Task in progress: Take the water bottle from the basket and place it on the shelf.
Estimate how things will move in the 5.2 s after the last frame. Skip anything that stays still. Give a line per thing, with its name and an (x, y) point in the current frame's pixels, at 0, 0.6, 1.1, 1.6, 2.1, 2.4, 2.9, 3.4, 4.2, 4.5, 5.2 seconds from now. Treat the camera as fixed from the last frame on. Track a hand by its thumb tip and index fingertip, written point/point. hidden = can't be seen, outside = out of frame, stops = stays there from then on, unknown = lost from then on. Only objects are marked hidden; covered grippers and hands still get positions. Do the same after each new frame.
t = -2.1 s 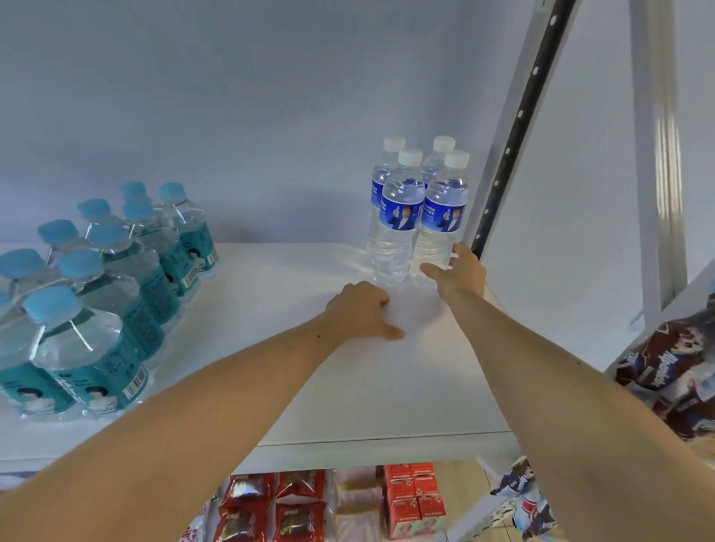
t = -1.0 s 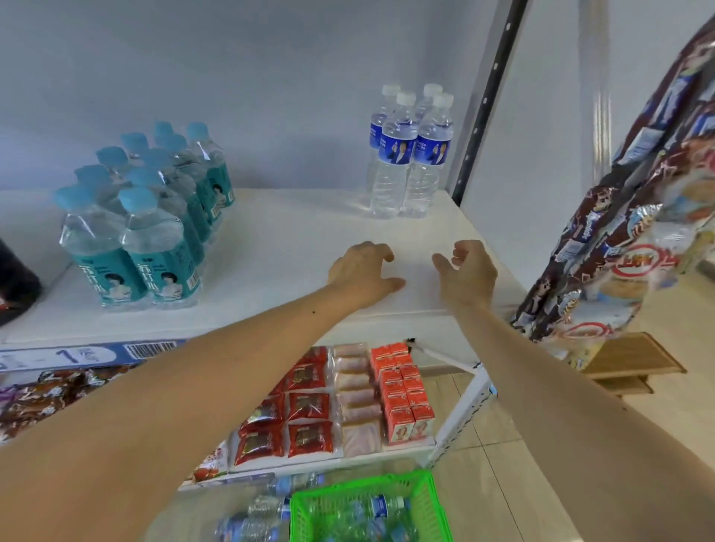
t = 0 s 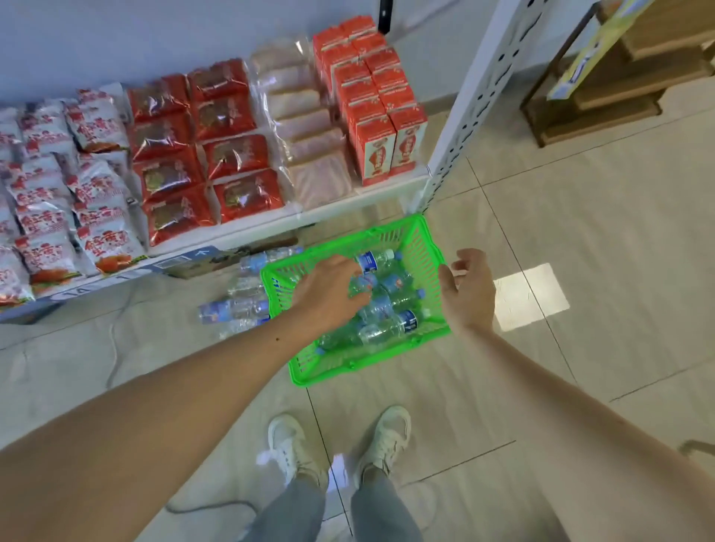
white-capped water bottle with dark blue label: (389, 329) (389, 329) (388, 327) (387, 325) (408, 285) (487, 184) hidden hidden hidden hidden hidden
left hand: (369, 294)/(359, 274) (380, 336)/(365, 340) unknown
right hand: (445, 267)/(458, 254) (424, 310)/(426, 312) unknown

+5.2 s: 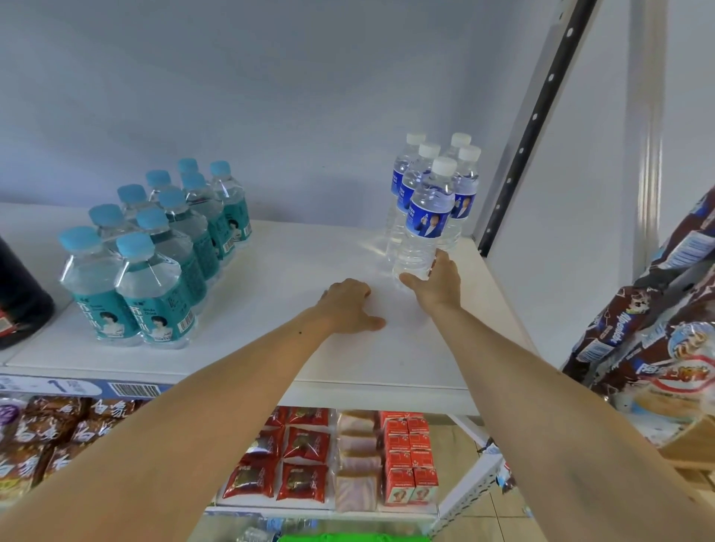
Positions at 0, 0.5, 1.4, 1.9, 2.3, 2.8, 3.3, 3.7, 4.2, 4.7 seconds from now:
white-capped water bottle with dark blue label: outside outside outside outside outside outside outside outside (422, 414) (496, 270)
left hand: (384, 318)/(365, 291) (386, 352)/(380, 326) outside outside outside outside outside outside (420, 506)/(412, 484) (432, 342)/(408, 305)
right hand: (401, 274)/(431, 254) (434, 321)/(458, 309) outside outside outside outside outside outside/(391, 532) (381, 433)/(404, 416) (455, 283)/(503, 267)

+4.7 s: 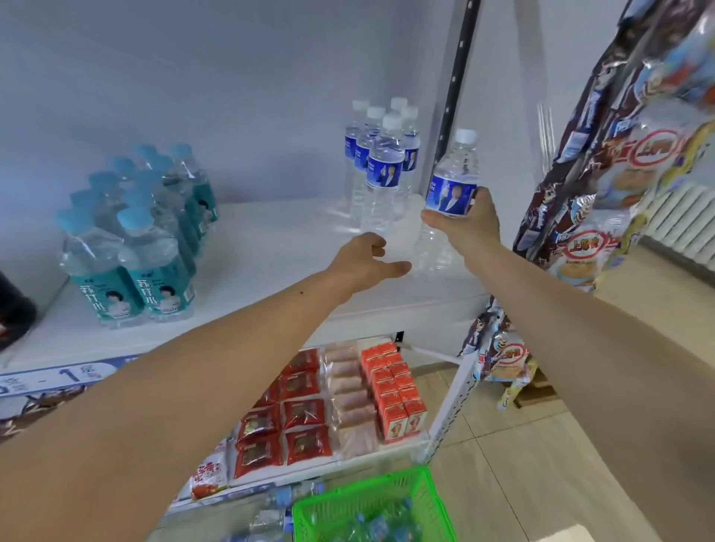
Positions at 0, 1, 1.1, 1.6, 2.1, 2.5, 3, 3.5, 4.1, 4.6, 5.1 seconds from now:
white-capped water bottle with dark blue label: (448, 201) (424, 184) (423, 183) (415, 176) (415, 175) (418, 181) stops
left hand: (412, 261)/(385, 242) (394, 263)/(368, 242) (393, 263)/(368, 243) (394, 262)/(369, 245) (386, 266)/(367, 248) (389, 279)/(374, 257) (374, 376)/(376, 362) (368, 488)/(367, 477) outside outside outside
right hand: (421, 212)/(454, 195) (404, 231)/(432, 217) (406, 229)/(431, 212) (402, 222)/(422, 205) (402, 223)/(428, 206) (420, 245)/(438, 231) (418, 340)/(442, 326) (412, 460)/(423, 448) outside outside (408, 532)/outside

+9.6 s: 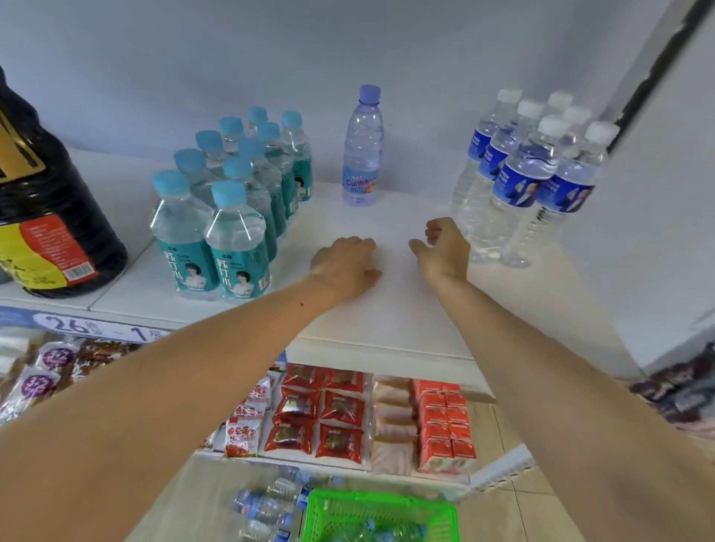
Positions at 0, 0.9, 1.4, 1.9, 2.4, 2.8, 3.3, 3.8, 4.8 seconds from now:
blue-capped Ganten water bottle: outside outside outside outside outside (397, 541) (392, 539) (439, 520) (488, 407)
left hand: (378, 268)/(369, 245) (425, 503)/(446, 474) outside/(393, 528) outside/(361, 537) outside outside/(351, 541) outside/(374, 534) outside/(418, 505) (449, 522)/(440, 383)
right hand: (413, 241)/(427, 228) (522, 454)/(536, 448) outside/(469, 540) outside (380, 540)/outside (377, 532)/outside (376, 538)/outside outside/(413, 540) (432, 489)/(464, 414)

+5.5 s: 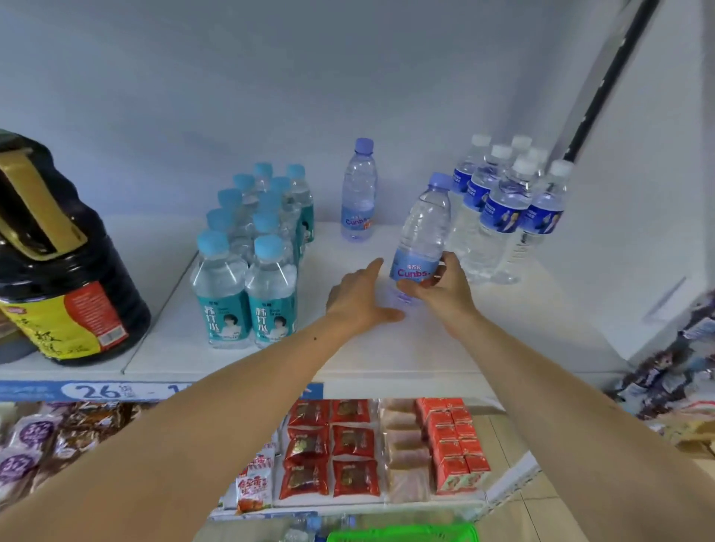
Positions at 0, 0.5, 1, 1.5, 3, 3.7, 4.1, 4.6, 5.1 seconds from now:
blue-capped Ganten water bottle: (422, 238) (403, 205) (396, 192) (395, 191) hidden hidden hidden hidden hidden
left hand: (405, 313)/(378, 258) (388, 282)/(360, 264) (388, 282)/(360, 267) (388, 283)/(361, 269) (452, 536)/(457, 520) outside outside outside outside
right hand: (395, 285)/(426, 258) (388, 246)/(409, 222) (384, 232)/(401, 215) (390, 235)/(413, 219) (528, 531)/(527, 510) outside outside outside outside/(427, 541)

